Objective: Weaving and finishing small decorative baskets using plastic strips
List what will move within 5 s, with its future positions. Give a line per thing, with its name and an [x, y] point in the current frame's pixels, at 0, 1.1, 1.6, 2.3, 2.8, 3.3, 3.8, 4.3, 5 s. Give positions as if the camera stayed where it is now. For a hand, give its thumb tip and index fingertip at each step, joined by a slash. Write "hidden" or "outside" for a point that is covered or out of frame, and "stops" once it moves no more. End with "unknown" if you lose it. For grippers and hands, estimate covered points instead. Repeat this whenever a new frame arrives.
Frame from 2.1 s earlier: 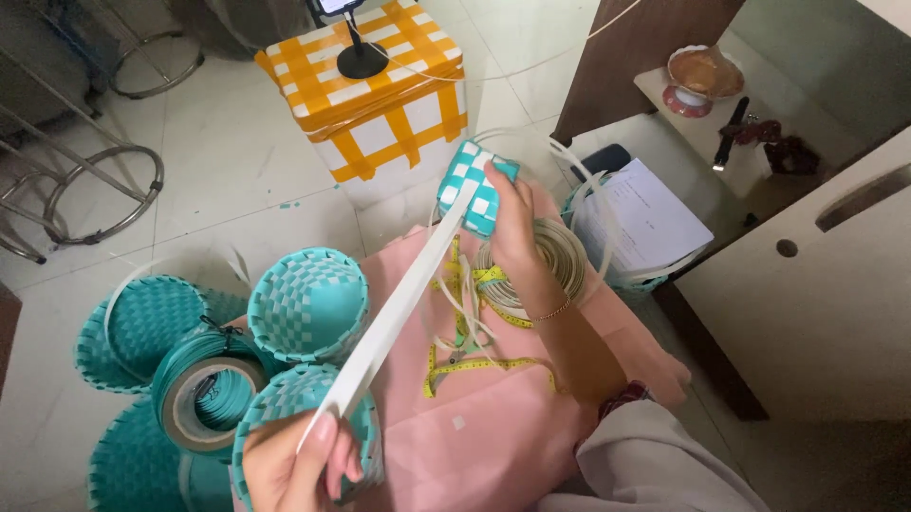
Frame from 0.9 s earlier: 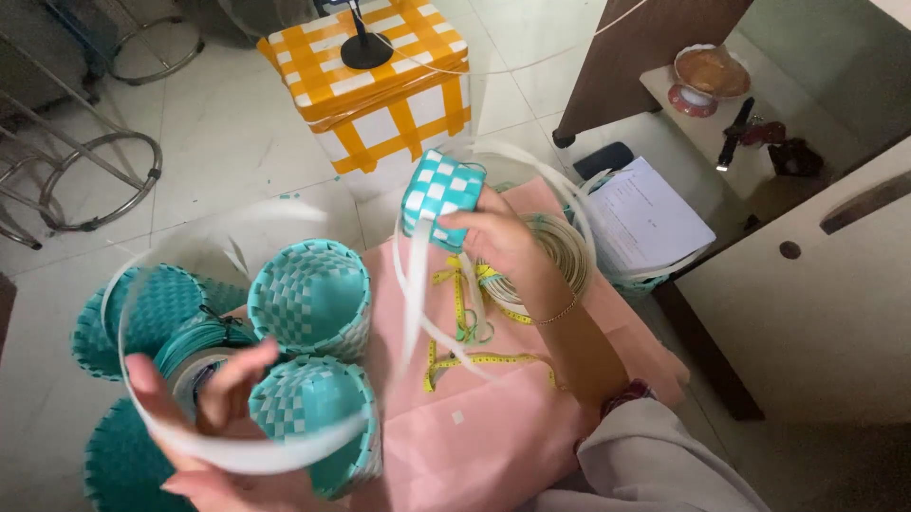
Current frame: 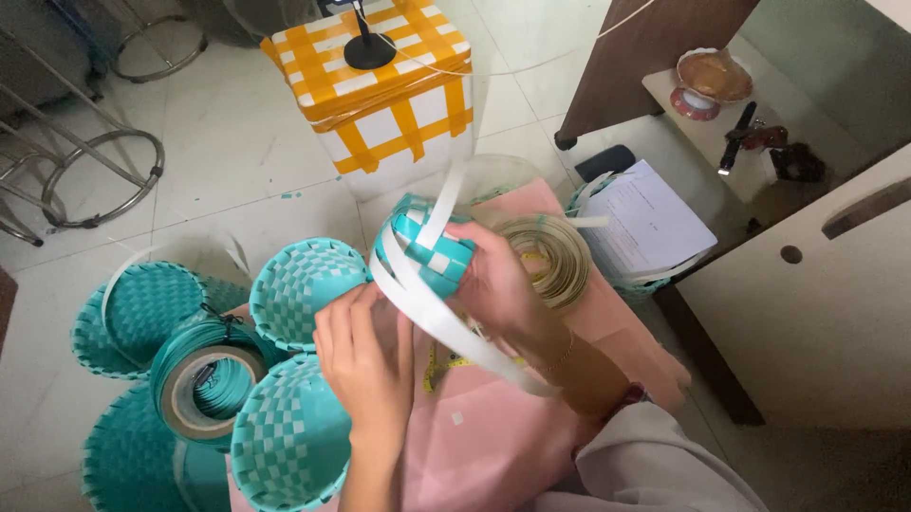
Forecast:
small teal and white woven basket: [427, 246] [426, 249] [421, 272] [440, 271] [437, 265] [436, 272] [443, 276] [453, 265] [437, 272]
long white plastic strip: [441, 324] [412, 347] [407, 369] [411, 363] [410, 357] [411, 371] [429, 364] [442, 353] [421, 352]
left hand: [409, 313]/[382, 285] [423, 322]/[383, 301] [397, 331]/[369, 328] [407, 322]/[376, 320] [434, 328]/[376, 318] [389, 324]/[383, 323] [447, 353]/[405, 340] [444, 340]/[416, 325] [430, 347]/[411, 353]
right hand: [453, 246]/[430, 228] [467, 255]/[434, 234] [464, 277]/[426, 260] [474, 266]/[441, 237] [472, 266]/[447, 241] [475, 275]/[450, 247] [490, 251]/[448, 245] [483, 258]/[458, 239] [471, 248]/[442, 244]

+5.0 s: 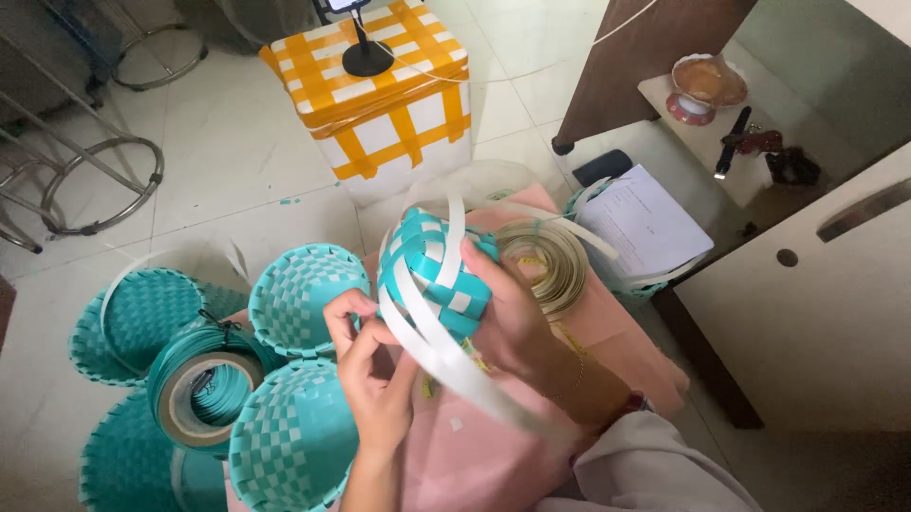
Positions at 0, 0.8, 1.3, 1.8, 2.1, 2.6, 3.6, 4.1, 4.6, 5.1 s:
small teal and white woven basket: [436, 273] [458, 258] [471, 246] [487, 240] [490, 231] [507, 222] [528, 196] [479, 225] [526, 189] [540, 187]
long white plastic strip: [420, 353] [423, 353] [429, 354] [432, 361] [432, 357] [452, 350] [445, 341] [425, 344] [412, 346] [430, 349]
left hand: [429, 348]/[410, 354] [441, 349]/[441, 332] [443, 373]/[436, 367] [446, 384]/[444, 377] [452, 382]/[447, 374] [453, 386]/[450, 384] [434, 390]/[430, 393] [430, 374]/[422, 380] [389, 398]/[384, 380] [405, 407]/[402, 408]
right hand: [469, 249]/[440, 246] [485, 262]/[471, 251] [500, 243]/[476, 237] [519, 240]/[497, 226] [502, 253]/[511, 223] [547, 219]/[520, 208] [577, 184]/[540, 168] [495, 248]/[503, 210] [556, 197]/[541, 171] [595, 175]/[557, 160]

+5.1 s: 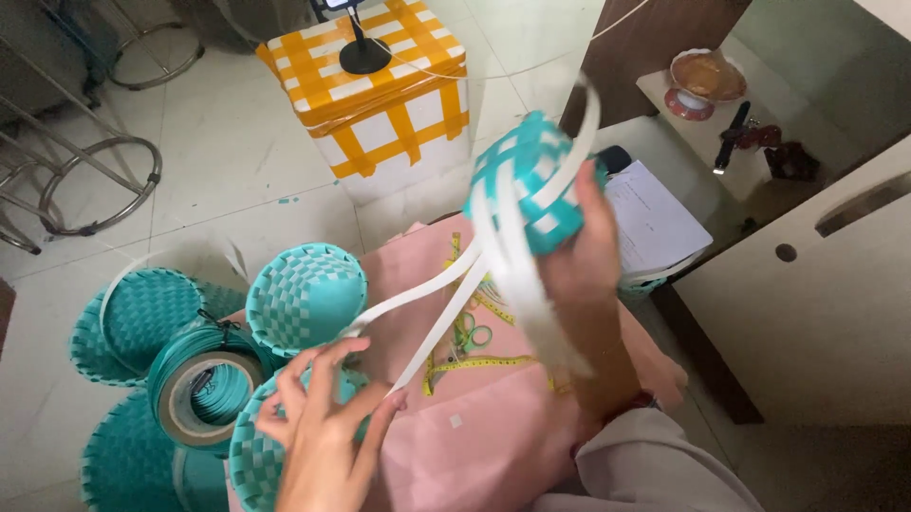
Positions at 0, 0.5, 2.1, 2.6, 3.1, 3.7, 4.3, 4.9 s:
small teal and white woven basket: [532, 185] [561, 155] [596, 151] [535, 160] [491, 195] [463, 197] [411, 206] [407, 202]
long white plastic strip: [424, 348] [394, 346] [370, 338] [379, 326] [430, 371] [456, 340] [415, 377] [420, 379]
left hand: [399, 407]/[396, 408] [315, 420]/[329, 411] [385, 474]/[389, 459] unknown
right hand: [586, 173]/[548, 158] [626, 132]/[580, 130] [649, 132]/[618, 125] [553, 152]/[552, 145] [512, 204]/[514, 191] [511, 178]/[480, 173] [457, 165]/[452, 158] [459, 193]/[474, 143]

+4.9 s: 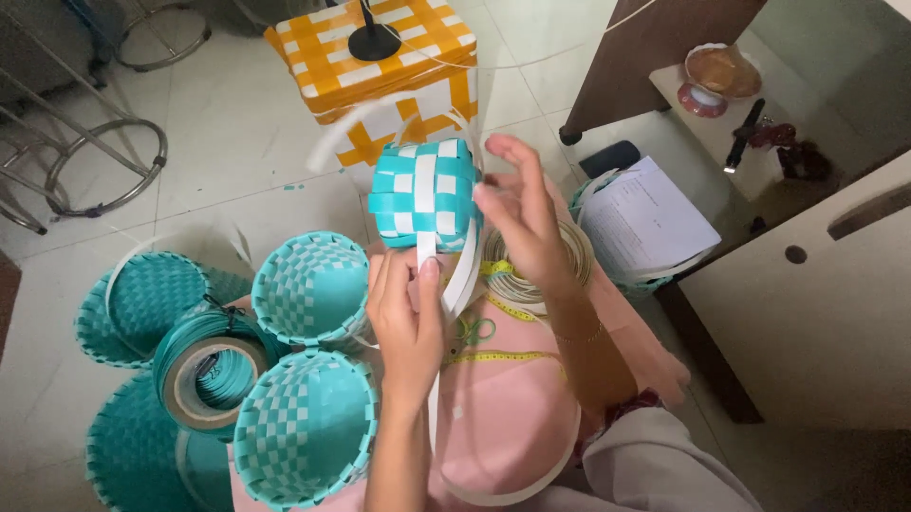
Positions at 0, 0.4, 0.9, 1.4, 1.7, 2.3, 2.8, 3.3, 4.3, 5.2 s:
small teal and white woven basket: [424, 195] [461, 196] [424, 241] [402, 236] [396, 236] [403, 236] stops
long white plastic strip: [433, 377] [466, 369] [465, 367] [463, 381] [461, 381] [459, 382] [451, 391] stops
left hand: [430, 257]/[442, 273] [482, 277]/[465, 292] [443, 268]/[447, 255] [464, 258]/[445, 242] [454, 256]/[436, 248] [458, 258]/[447, 251] [462, 262]/[448, 267] [465, 262]/[450, 268] [470, 264]/[450, 263] [459, 266]/[444, 258]
right hand: [478, 186]/[493, 135] [476, 210]/[499, 143] [438, 253]/[456, 164] [444, 246]/[443, 220] [449, 252]/[451, 233] [455, 249]/[462, 237] [463, 248]/[468, 237] [468, 242]/[474, 234] [466, 242]/[475, 242] [450, 257]/[462, 246]

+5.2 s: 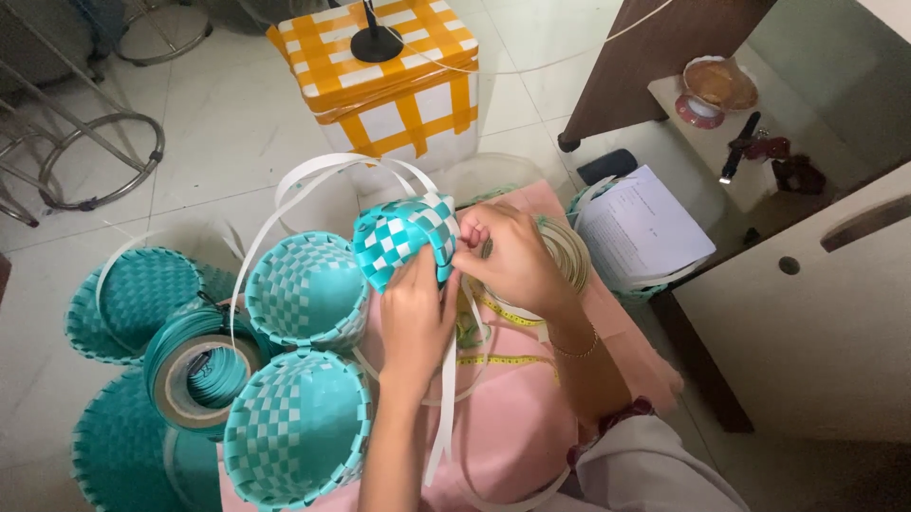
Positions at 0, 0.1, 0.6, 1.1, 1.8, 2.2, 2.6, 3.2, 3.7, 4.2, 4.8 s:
small teal and white woven basket: [406, 242] [408, 242] [418, 244] [405, 239] [420, 246] [389, 236] [379, 244] [373, 243] [392, 243] [400, 244] [421, 230]
long white plastic strip: [448, 391] [449, 391] [448, 391] [453, 384] [464, 377] [480, 376] [484, 376] [485, 384] [480, 385] [469, 379] [457, 372]
left hand: [460, 265]/[446, 258] [464, 266]/[449, 258] [474, 270]/[456, 266] [455, 269]/[439, 258] [457, 260]/[450, 261] [404, 256]/[412, 251] [394, 267]/[405, 272] [386, 270]/[393, 253] [394, 261]/[409, 283] [438, 264]/[427, 283] [469, 267]/[463, 272]
right hand: [451, 257]/[464, 246] [453, 257]/[467, 244] [465, 245]/[474, 241] [451, 251]/[465, 249] [456, 242]/[468, 242] [450, 280]/[466, 288] [444, 283]/[467, 267] [433, 292]/[441, 278] [429, 280]/[447, 297] [438, 263]/[451, 246] [472, 244]/[466, 213]

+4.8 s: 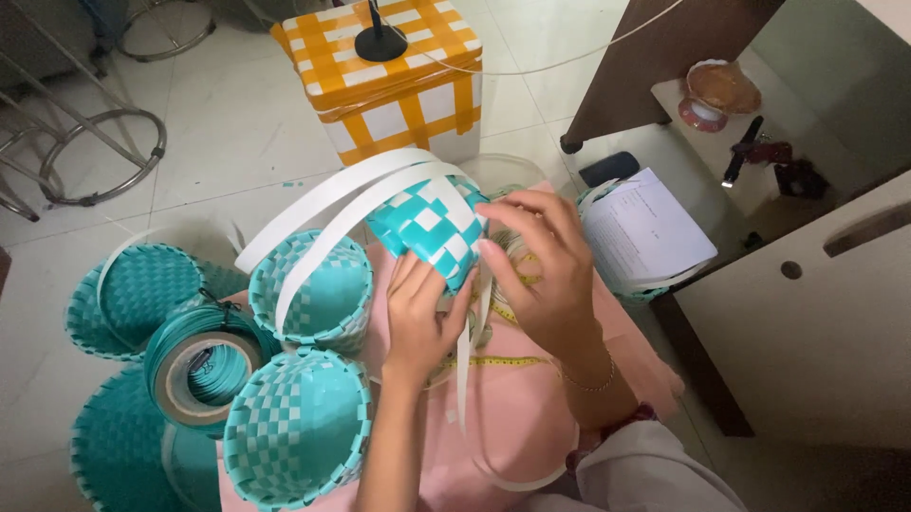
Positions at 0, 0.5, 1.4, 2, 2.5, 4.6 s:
small teal and white woven basket: [428, 228] [425, 225] [400, 236] [398, 234] [376, 234] [445, 327]
long white plastic strip: [463, 370] [465, 363] [496, 386] [504, 398] [473, 339] [476, 435]
left hand: [476, 264]/[470, 270] [468, 264]/[464, 268] [394, 257]/[399, 245] [368, 255]/[377, 239] [347, 253]/[361, 240] unknown
right hand: [480, 242]/[475, 211] [490, 227]/[498, 211] [452, 289]/[470, 308] [474, 317]/[489, 341] [500, 361]/[520, 361] [641, 291]/[592, 277]

